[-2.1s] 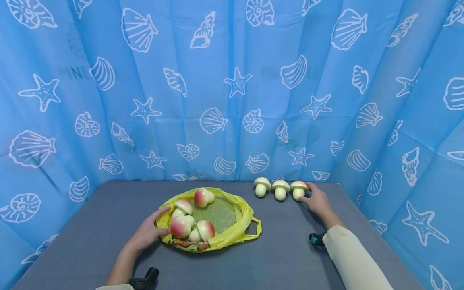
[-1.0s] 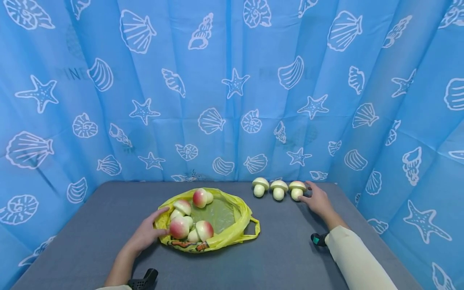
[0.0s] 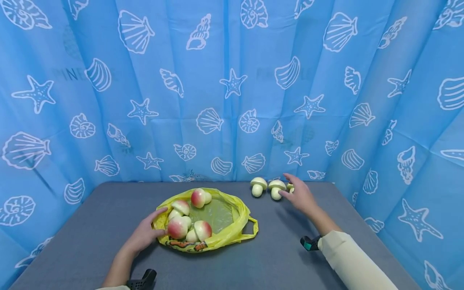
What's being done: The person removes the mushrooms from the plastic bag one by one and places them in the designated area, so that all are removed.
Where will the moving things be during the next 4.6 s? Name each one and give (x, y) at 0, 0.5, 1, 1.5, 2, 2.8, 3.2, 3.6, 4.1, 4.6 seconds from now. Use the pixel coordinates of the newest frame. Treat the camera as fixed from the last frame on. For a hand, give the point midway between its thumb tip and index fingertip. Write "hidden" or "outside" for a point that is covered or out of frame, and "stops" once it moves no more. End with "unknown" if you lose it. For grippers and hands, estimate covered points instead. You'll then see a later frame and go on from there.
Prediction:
red-capped toy mushroom: (200, 231) (200, 231) (200, 231) (200, 231) (200, 231) (197, 232) (199, 231) (205, 217) (222, 197) (243, 195)
right hand: (286, 183) (264, 187) (242, 198) (221, 213) (204, 225) (197, 228) (200, 226) (207, 214) (223, 195) (244, 194)

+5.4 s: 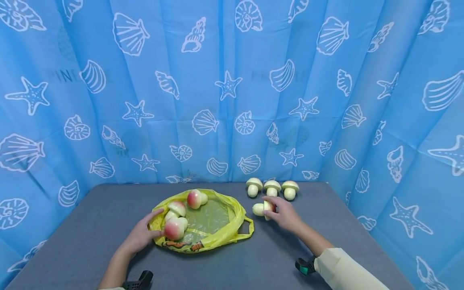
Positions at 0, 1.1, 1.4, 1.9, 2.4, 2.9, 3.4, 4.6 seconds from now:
red-capped toy mushroom: (265, 209) (257, 202) stops
right hand: (266, 206) (260, 199) (260, 198) (259, 194) (251, 187) (240, 183) (225, 184) (197, 203)

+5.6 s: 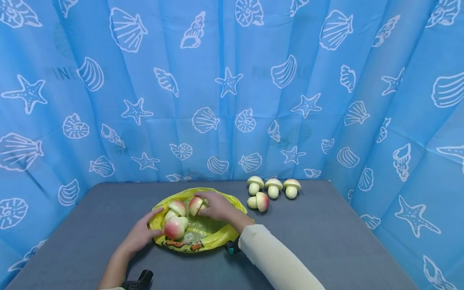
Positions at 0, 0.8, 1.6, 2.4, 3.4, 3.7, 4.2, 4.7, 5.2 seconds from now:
red-capped toy mushroom: (197, 206) (211, 194) (235, 188) (269, 182) (285, 198) (283, 203) (282, 204) stops
right hand: (200, 203) (213, 193) (239, 186) (273, 181) (290, 196) (288, 200) stops

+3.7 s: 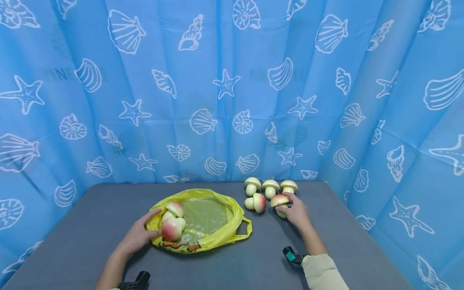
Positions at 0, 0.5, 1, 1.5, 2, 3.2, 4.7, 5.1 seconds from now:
right hand: (285, 201) (286, 202) (286, 203) (286, 203) (284, 194) (223, 207) (178, 224) (173, 228)

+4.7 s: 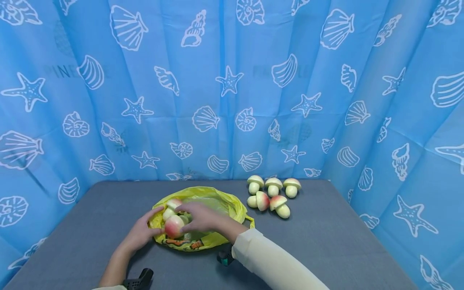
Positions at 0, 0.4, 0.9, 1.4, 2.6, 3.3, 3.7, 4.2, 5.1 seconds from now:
red-capped toy mushroom: (175, 226) (174, 228) (174, 227) (174, 228) (181, 224) (207, 208) (224, 192) (249, 186) (290, 186)
right hand: (181, 222) (176, 226) (177, 225) (178, 225) (184, 223) (210, 208) (228, 193) (255, 186) (294, 184)

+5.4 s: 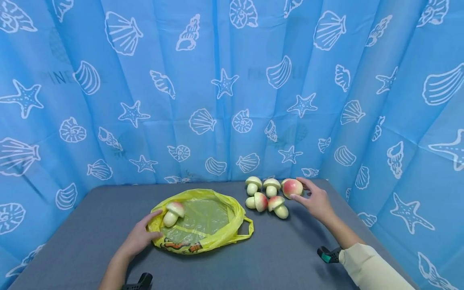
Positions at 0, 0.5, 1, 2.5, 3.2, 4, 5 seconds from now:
red-capped toy mushroom: (293, 188) (295, 193) (295, 202) (296, 207) stops
right hand: (298, 187) (301, 191) (299, 200) (302, 192) (291, 178) (255, 171) (221, 177)

